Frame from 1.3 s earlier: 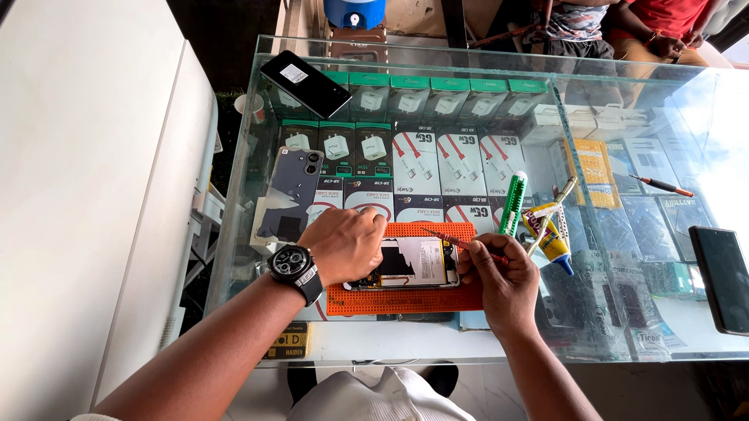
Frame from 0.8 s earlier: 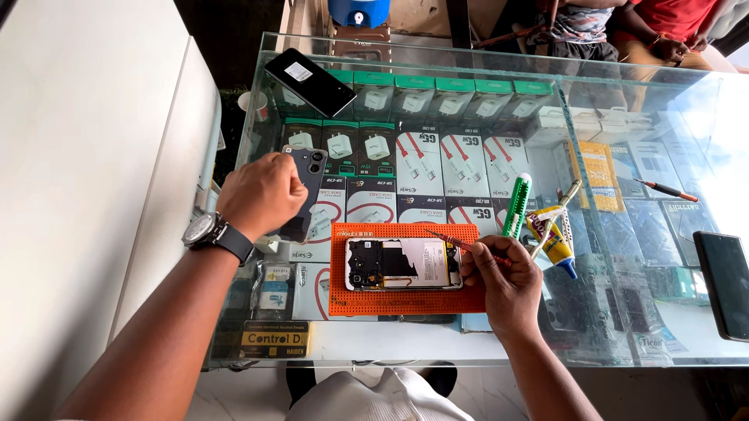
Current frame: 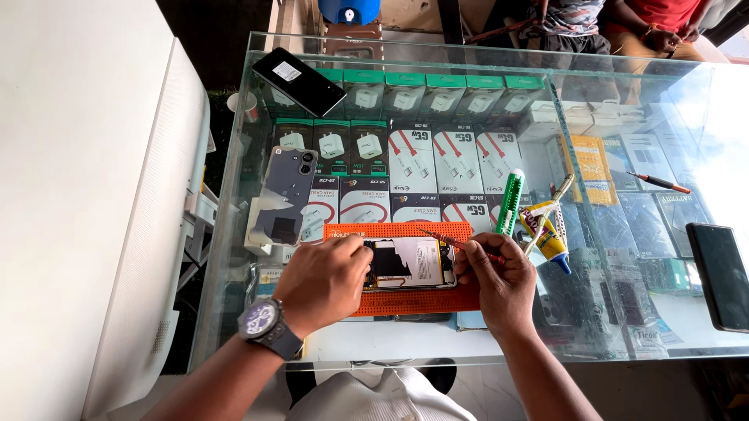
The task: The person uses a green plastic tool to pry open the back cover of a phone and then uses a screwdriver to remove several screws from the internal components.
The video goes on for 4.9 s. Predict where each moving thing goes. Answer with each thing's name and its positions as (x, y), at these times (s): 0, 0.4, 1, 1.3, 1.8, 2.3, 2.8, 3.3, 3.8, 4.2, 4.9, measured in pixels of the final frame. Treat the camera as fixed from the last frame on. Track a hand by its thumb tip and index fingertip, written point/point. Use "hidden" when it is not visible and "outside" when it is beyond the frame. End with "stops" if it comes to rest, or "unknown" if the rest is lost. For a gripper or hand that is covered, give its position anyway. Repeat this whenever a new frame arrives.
left hand: (365, 264)/(360, 264) (363, 265)/(366, 264) (377, 273)/(366, 258) (364, 249)/(356, 245) (283, 189)/(276, 193) (283, 175)/(280, 185) (343, 265)/(343, 264) (362, 288)/(365, 288) (370, 286)/(362, 286) (365, 285)/(361, 285) (370, 286)/(356, 287)

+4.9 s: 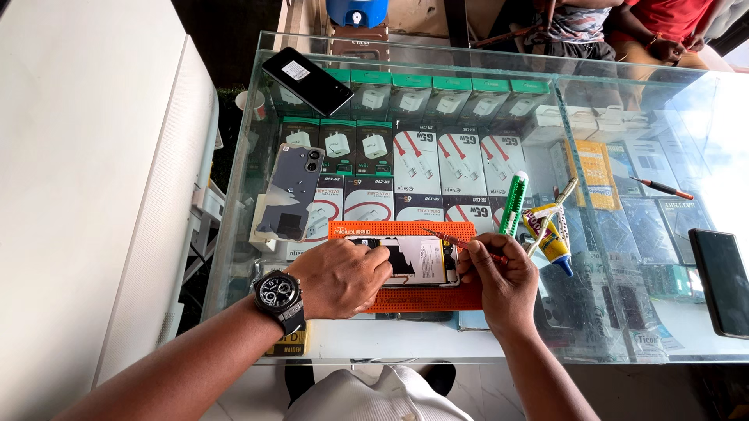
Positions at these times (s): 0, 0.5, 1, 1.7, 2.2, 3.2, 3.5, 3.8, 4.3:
left hand: (373, 282)/(360, 283) (372, 280)/(360, 281) (322, 205)/(311, 212) (318, 229)/(319, 231) (349, 291)/(353, 281) (351, 284)/(347, 284) (352, 283)/(348, 280) (354, 282)/(346, 282) (298, 190)/(289, 193)

